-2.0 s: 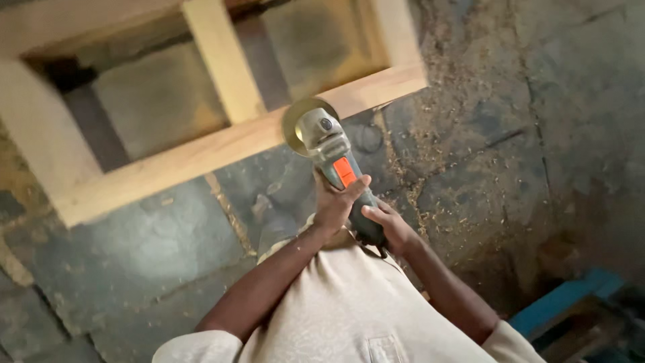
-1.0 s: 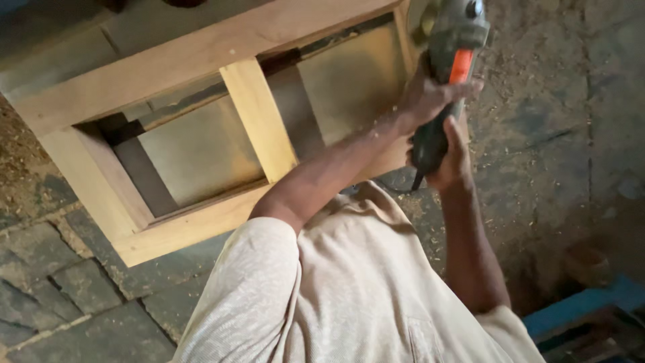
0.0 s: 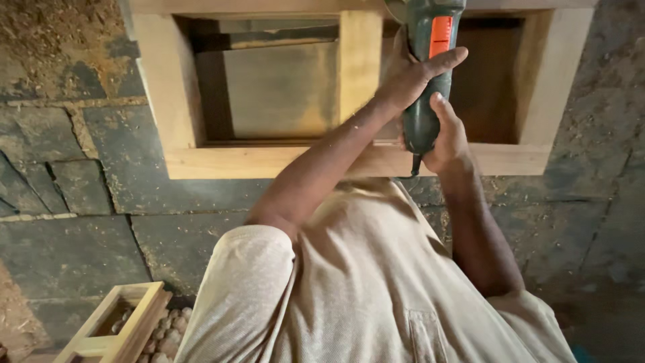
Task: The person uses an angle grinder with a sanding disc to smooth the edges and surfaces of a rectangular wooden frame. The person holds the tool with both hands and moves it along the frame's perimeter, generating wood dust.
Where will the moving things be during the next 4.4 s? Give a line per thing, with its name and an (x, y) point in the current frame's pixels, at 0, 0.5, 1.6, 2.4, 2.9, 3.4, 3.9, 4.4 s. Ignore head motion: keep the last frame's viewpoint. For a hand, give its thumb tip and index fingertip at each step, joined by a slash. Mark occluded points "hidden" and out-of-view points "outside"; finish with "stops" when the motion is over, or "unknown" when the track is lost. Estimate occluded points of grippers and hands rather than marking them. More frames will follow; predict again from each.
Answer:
angle grinder with orange switch: (433, 38) (399, 38) (218, 39) (323, 33) (447, 32) (586, 14) (573, 48) (449, 73)
left hand: (459, 56)/(432, 28) (423, 56)/(397, 27) (236, 43)/(227, 32) (342, 45)/(361, 37) (475, 48)/(450, 13) (626, 31)/(596, 1) (614, 61)/(576, 26) (473, 73)/(434, 35)
right hand: (439, 93)/(411, 103) (414, 93)/(385, 108) (254, 86)/(256, 99) (347, 88)/(335, 105) (446, 92)/(425, 97) (563, 80)/(522, 90) (555, 109)/(510, 111) (458, 135)/(426, 142)

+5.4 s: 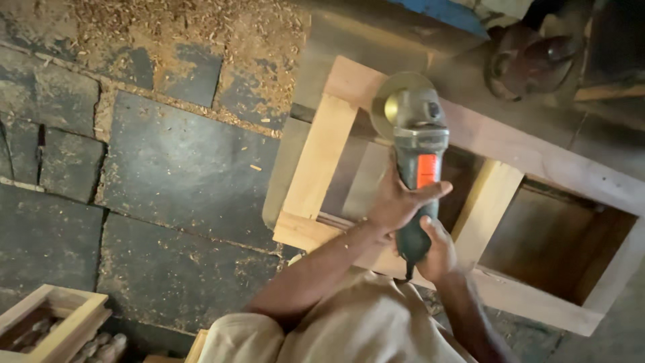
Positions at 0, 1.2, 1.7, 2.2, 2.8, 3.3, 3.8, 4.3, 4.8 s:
angle grinder with orange switch: (419, 169) (442, 118) (502, 129) (624, 181) outside (575, 166) (544, 150) (465, 125) (372, 109)
left hand: (445, 186)/(418, 148) (469, 135)/(439, 102) (533, 152)/(509, 114) outside/(627, 173) outside (612, 199)/(581, 158) (565, 180)/(541, 148) (491, 152)/(465, 121) (401, 130)/(372, 101)
right hand: (431, 218)/(403, 221) (448, 167)/(423, 174) (490, 179)/(470, 178) (594, 224)/(558, 216) (621, 255)/(585, 242) (555, 206)/(527, 200) (533, 189)/(498, 190) (465, 167)/(438, 170) (387, 154)/(374, 158)

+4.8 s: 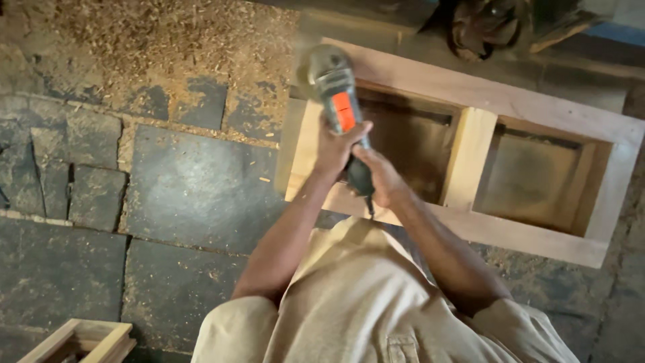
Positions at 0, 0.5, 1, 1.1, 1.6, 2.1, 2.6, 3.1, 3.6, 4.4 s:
angle grinder with orange switch: (342, 111) (375, 107) (363, 144) (361, 151) (358, 180) (352, 217) (365, 162) (398, 96) (345, 151) (352, 159)
left hand: (367, 124)/(342, 105) (401, 122)/(377, 105) (391, 152)/(355, 135) (389, 161)/(353, 143) (387, 184)/(353, 170) (381, 215)/(348, 210) (396, 160)/(360, 152) (432, 99)/(390, 97) (373, 150)/(335, 146) (380, 156)/(346, 153)
right hand: (359, 149)/(349, 155) (392, 141)/(376, 153) (387, 172)/(373, 182) (386, 181)/(373, 188) (386, 205)/(376, 205) (388, 237)/(380, 235) (403, 182)/(394, 189) (432, 123)/(416, 135) (388, 166)/(380, 177) (391, 178)/(387, 193)

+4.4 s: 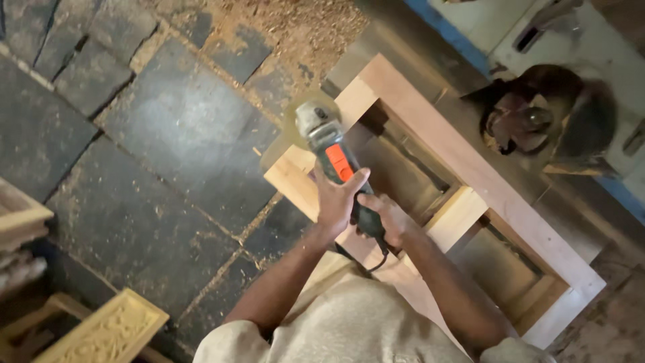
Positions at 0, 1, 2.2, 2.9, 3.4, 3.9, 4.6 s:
angle grinder with orange switch: (338, 162) (420, 162) (567, 285) (507, 327) (446, 354) (498, 341) (548, 279)
left hand: (364, 171)/(335, 155) (437, 185)/(418, 151) (571, 312)/(567, 280) (517, 360)/(514, 325) outside/(455, 343) outside/(505, 325) (545, 304)/(548, 280)
right hand: (364, 197)/(353, 209) (417, 200)/(398, 199) (538, 306)/(515, 291) (472, 338)/(458, 319) outside/(403, 336) (472, 345)/(461, 321) (516, 286)/(504, 273)

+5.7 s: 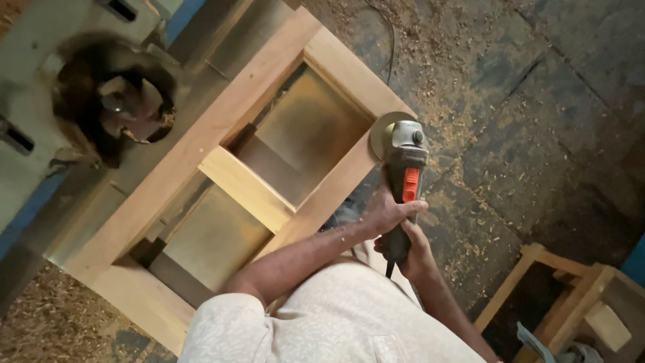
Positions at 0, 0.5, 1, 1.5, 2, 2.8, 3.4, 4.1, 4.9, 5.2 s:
angle grinder with orange switch: (404, 185) (346, 97) (298, 54) (338, 100) (379, 172) (354, 223) (386, 138) (303, 64) (365, 98) (379, 109)
left hand: (423, 205)/(390, 163) (364, 111)/(352, 108) (317, 65)/(297, 46) (355, 114)/(337, 92) (400, 193)/(386, 165) (376, 246)/(360, 225) (408, 153)/(384, 119) (328, 77)/(312, 67) (387, 111)/(367, 94) (402, 118)/(368, 91)
right hand: (409, 222)/(389, 219) (353, 137)/(342, 138) (311, 95)/(302, 102) (348, 141)/(336, 145) (382, 210)/(366, 206) (366, 269)/(353, 248) (391, 177)/(375, 178) (321, 104)/(312, 103) (380, 136)/(367, 140) (395, 145)/(382, 152)

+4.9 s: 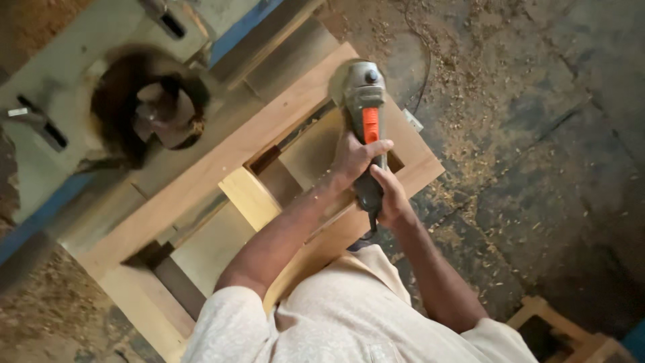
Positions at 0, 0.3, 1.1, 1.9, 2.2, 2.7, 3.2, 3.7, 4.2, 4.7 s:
angle grinder with orange switch: (367, 125) (380, 138) (392, 158) (430, 187) (417, 171) (376, 87) (402, 147) (413, 176) (423, 199) (396, 137)
left hand: (387, 143)/(370, 121) (401, 153)/(371, 118) (415, 176)/(393, 145) (451, 206)/(427, 163) (437, 189)/(411, 149) (399, 102)/(382, 86) (425, 163)/(411, 152) (434, 195)/(412, 157) (443, 223)/(408, 168) (417, 154)/(407, 151)
right hand: (376, 167)/(363, 167) (391, 178)/(377, 181) (402, 197)/(389, 195) (431, 228)/(412, 223) (419, 211)/(405, 209) (388, 129)/(374, 132) (412, 187)/(397, 186) (420, 217)/(405, 211) (423, 242)/(409, 233) (402, 176)/(391, 173)

